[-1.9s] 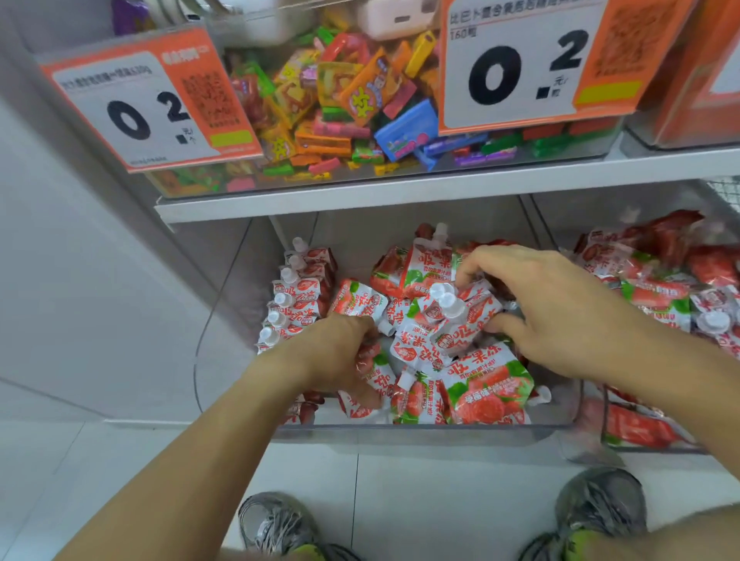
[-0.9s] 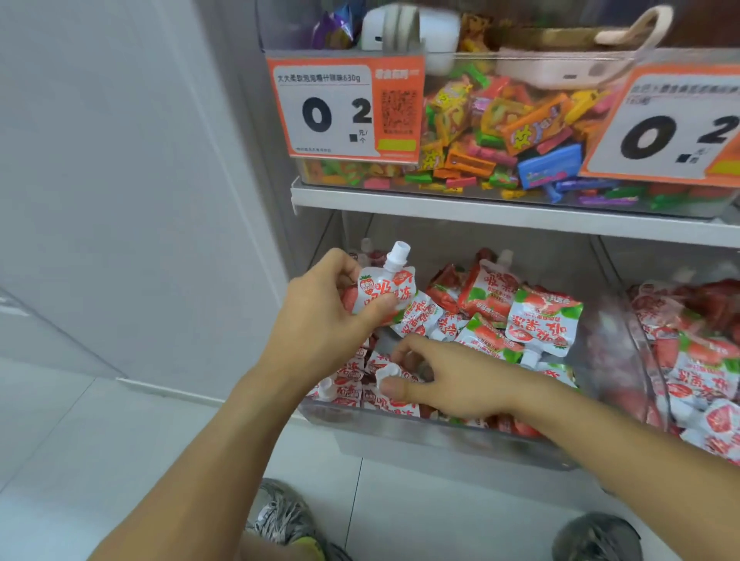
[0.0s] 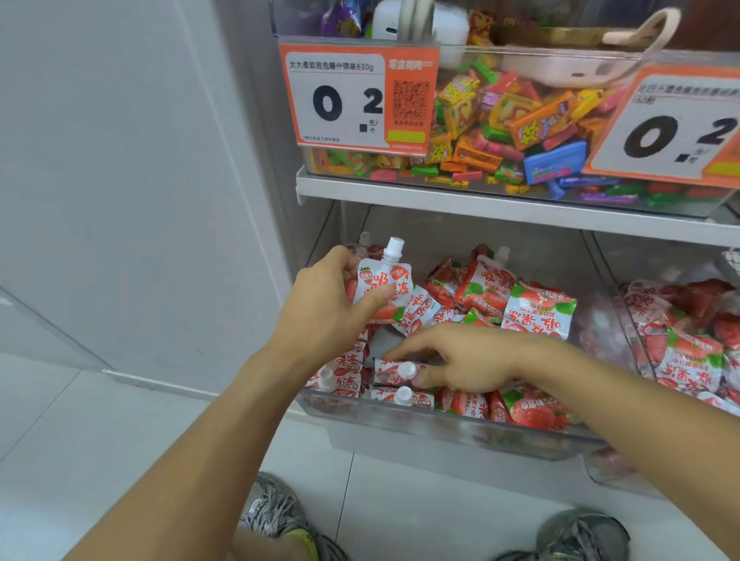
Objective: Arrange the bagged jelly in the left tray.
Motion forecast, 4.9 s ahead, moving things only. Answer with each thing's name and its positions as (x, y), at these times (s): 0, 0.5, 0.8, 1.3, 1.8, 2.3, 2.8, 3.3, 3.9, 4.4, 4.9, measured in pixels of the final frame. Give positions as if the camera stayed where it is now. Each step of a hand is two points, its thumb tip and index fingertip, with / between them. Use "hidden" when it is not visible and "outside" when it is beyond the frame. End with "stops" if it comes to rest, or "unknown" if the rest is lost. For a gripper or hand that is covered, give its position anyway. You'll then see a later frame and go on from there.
strawberry jelly pouch: (384, 287) (399, 294) (409, 315) (396, 350) (401, 358) stops
strawberry jelly pouch: (419, 310) (419, 310) (419, 310) (419, 310) (405, 307) (401, 314) (388, 321) (398, 333) (403, 340) stops
strawberry jelly pouch: (486, 287) (486, 287) (486, 287) (486, 287) hidden hidden hidden hidden (480, 287) (441, 258) (406, 316)
left hand: (396, 284)/(366, 273) (403, 292)/(398, 270) (409, 313)/(406, 293) (403, 380)/(399, 329) (405, 382)/(393, 339) (406, 379)/(394, 339) (402, 377)/(394, 336) (425, 389)/(407, 297) (430, 389)/(419, 315) (433, 388)/(420, 315) (422, 404)/(411, 288)
right hand: (407, 379)/(383, 357) (407, 401)/(384, 366) (435, 372)/(443, 317) (398, 360)/(386, 342) (407, 306)/(429, 281) (413, 327)/(395, 296) (392, 336)/(383, 308) (423, 341)/(390, 325) (474, 296)/(490, 257) (427, 271)/(441, 241) (421, 320)/(407, 314)

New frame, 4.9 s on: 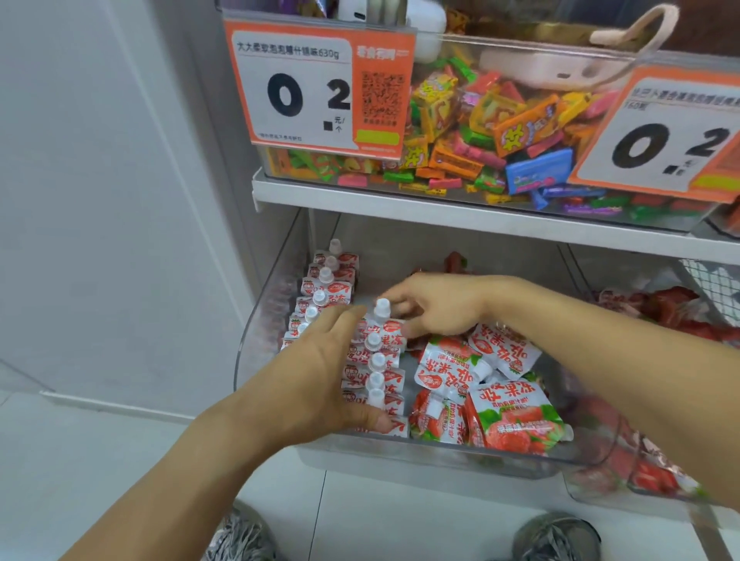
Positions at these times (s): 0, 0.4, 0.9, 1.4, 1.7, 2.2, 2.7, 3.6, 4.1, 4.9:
strawberry jelly pouch: (417, 331) (417, 331) (417, 331) (412, 325) (416, 322) (414, 299) (374, 303) (378, 316) stops
strawberry jelly pouch: hidden hidden hidden hidden hidden hidden (417, 324) (425, 318) (423, 260) (330, 273)
left hand: (398, 431)/(384, 302) (406, 420)/(392, 307) (405, 418)/(390, 314) (402, 411)/(388, 317) (402, 410)/(389, 316) (403, 407)/(395, 319) (397, 411)/(381, 312) (401, 401)/(373, 286) (385, 304)/(362, 259) (349, 284)/(318, 256)
right hand: (395, 334)/(381, 327) (409, 302)/(388, 285) (428, 315)/(410, 299) (417, 340)/(390, 308) (412, 318)/(402, 301) (432, 281)/(429, 274) (372, 316)/(374, 294) (418, 351)/(403, 316) (424, 230)/(423, 245) (403, 302)/(425, 286)

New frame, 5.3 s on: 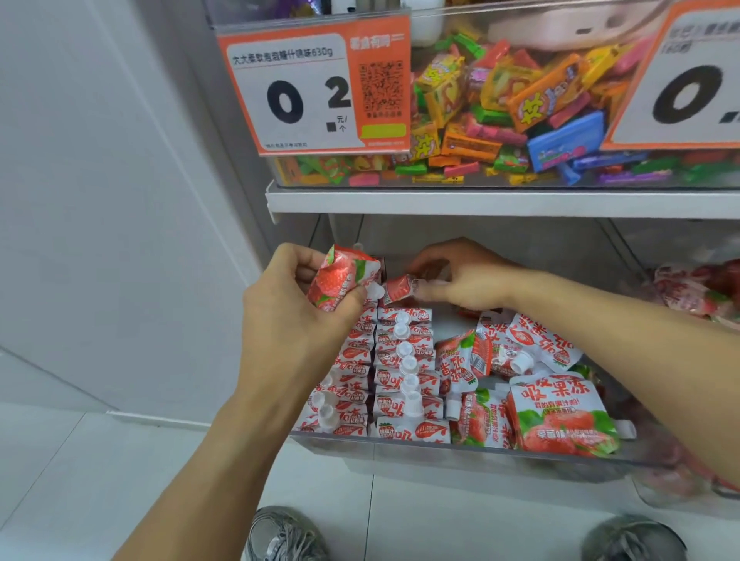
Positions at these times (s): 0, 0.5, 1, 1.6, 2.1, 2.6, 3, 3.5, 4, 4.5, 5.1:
strawberry jelly pouch: (343, 278) (340, 280) (344, 271) (377, 263) (405, 279) stops
strawberry jelly pouch: (543, 341) (543, 341) (543, 341) (543, 341) (543, 341) (543, 341) (543, 341) (533, 299) (431, 262) (403, 265) (405, 266)
left hand: (369, 287)/(334, 268) (369, 292)/(337, 270) (370, 279)/(329, 264) (391, 270)/(356, 255) (393, 333)/(358, 279) (394, 322)/(358, 268) (389, 301)/(373, 272) (425, 296)/(419, 279) (384, 290)/(420, 257) (393, 331)/(387, 289) (522, 404)/(508, 376)
right hand: (415, 294)/(408, 272) (387, 269)/(390, 277) (390, 271)/(380, 292) (390, 280)/(373, 274) (397, 276)/(400, 278) (426, 270)/(408, 257) (481, 308)/(489, 285) (504, 306)/(522, 275) (422, 252)/(431, 255) (415, 266)/(412, 265) (508, 401)/(522, 371)

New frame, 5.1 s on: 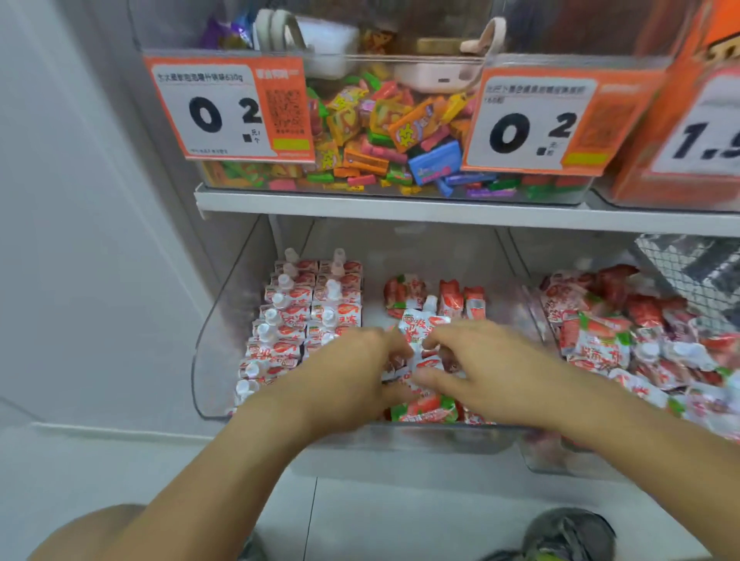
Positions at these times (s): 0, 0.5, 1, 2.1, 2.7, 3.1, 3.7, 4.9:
strawberry jelly pouch: hidden (494, 321) (484, 325) (371, 314) (361, 285) (375, 295) (452, 337) (475, 410)
strawberry jelly pouch: hidden hidden (434, 369) (352, 296) (333, 287) (347, 295) (424, 329) (469, 380)
strawberry jelly pouch: hidden hidden hidden hidden (453, 395) (458, 401) (471, 417) (478, 434)
strawberry jelly pouch: hidden (463, 395) (463, 395) (400, 394) (406, 329) (403, 347) stops
left hand: (421, 382)/(414, 360) (436, 391)/(432, 350) (441, 391)/(438, 355) (366, 333)/(362, 272) (372, 306)/(336, 260) (379, 317)/(347, 264) (447, 357)/(427, 295) (464, 402)/(493, 356)
right hand: (410, 380)/(429, 357) (492, 342)/(488, 308) (496, 335)/(495, 313) (398, 424)/(410, 383) (421, 325)/(429, 300) (460, 422)/(431, 345) (536, 414)/(520, 419) (527, 334)/(523, 301)

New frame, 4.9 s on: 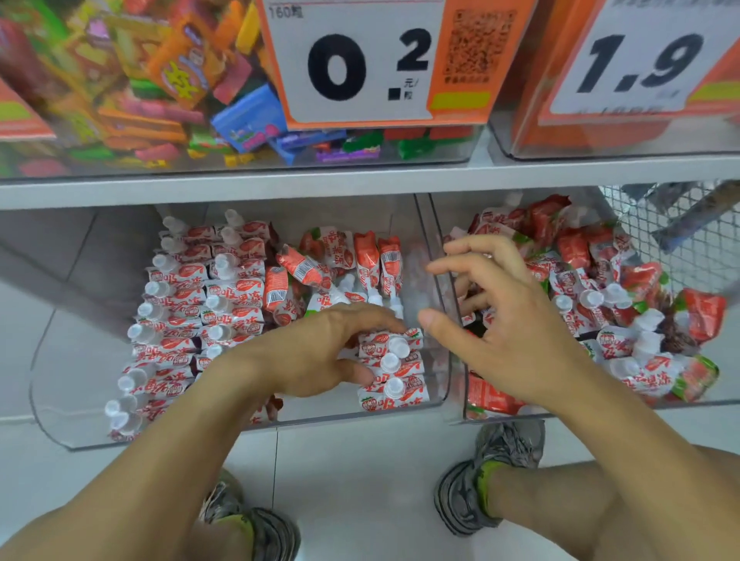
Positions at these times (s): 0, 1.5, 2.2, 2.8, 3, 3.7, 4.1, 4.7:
strawberry jelly pouch: (391, 266) (391, 266) (405, 306) (398, 300) (371, 273) (376, 265) (379, 304) (389, 328)
strawberry jelly pouch: (368, 261) (368, 261) (373, 287) (355, 268) stops
left hand: (376, 377)/(408, 324) (400, 342)/(389, 249) (365, 320)/(350, 258) (295, 265)/(293, 274) (323, 331)/(313, 312) (339, 342)/(355, 340) (362, 359)/(363, 356) (377, 356)/(383, 317)
right hand: (426, 314)/(427, 271) (394, 278)/(385, 259) (387, 303)/(377, 276) (385, 314)/(373, 275) (374, 284)/(353, 246) (370, 276)/(320, 228) (378, 329)/(337, 277) (384, 325)/(371, 319)

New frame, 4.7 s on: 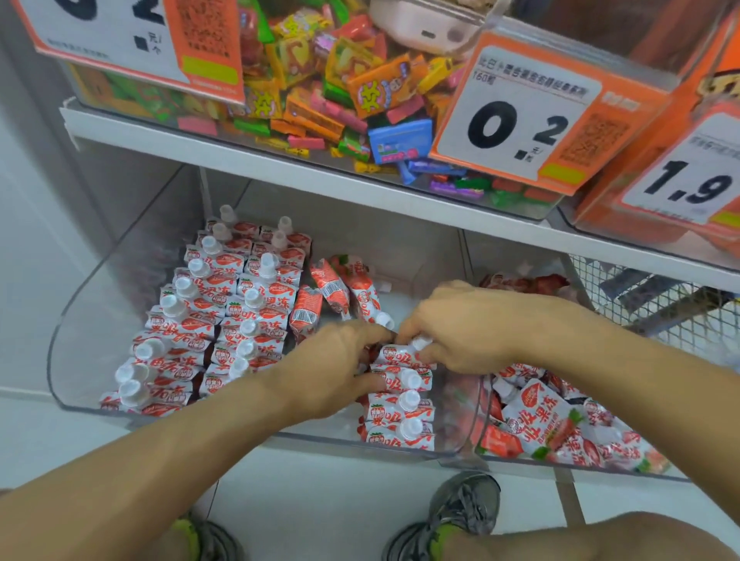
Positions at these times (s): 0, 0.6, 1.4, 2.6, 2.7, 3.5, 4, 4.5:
strawberry jelly pouch: hidden hidden (348, 372) (319, 358) stops
strawberry jelly pouch: (364, 295) (364, 295) (364, 295) (393, 314) (388, 314) (403, 339) (393, 337) (405, 341)
strawberry jelly pouch: hidden (361, 277) (361, 277) (355, 290) (341, 273) (337, 268) (376, 283) (404, 319)
left hand: (396, 379)/(406, 343) (338, 405)/(396, 336) (351, 362)/(350, 342) (355, 299)/(356, 267) (339, 274)/(333, 251) (337, 263)/(323, 250) (365, 282)/(369, 261) (402, 322)/(407, 298)
right hand: (409, 350)/(394, 343) (382, 370)/(393, 336) (377, 361)/(401, 348) (393, 324)/(394, 291) (388, 320)/(394, 295) (364, 336)/(386, 339) (385, 361)/(415, 334) (473, 330)/(472, 301)

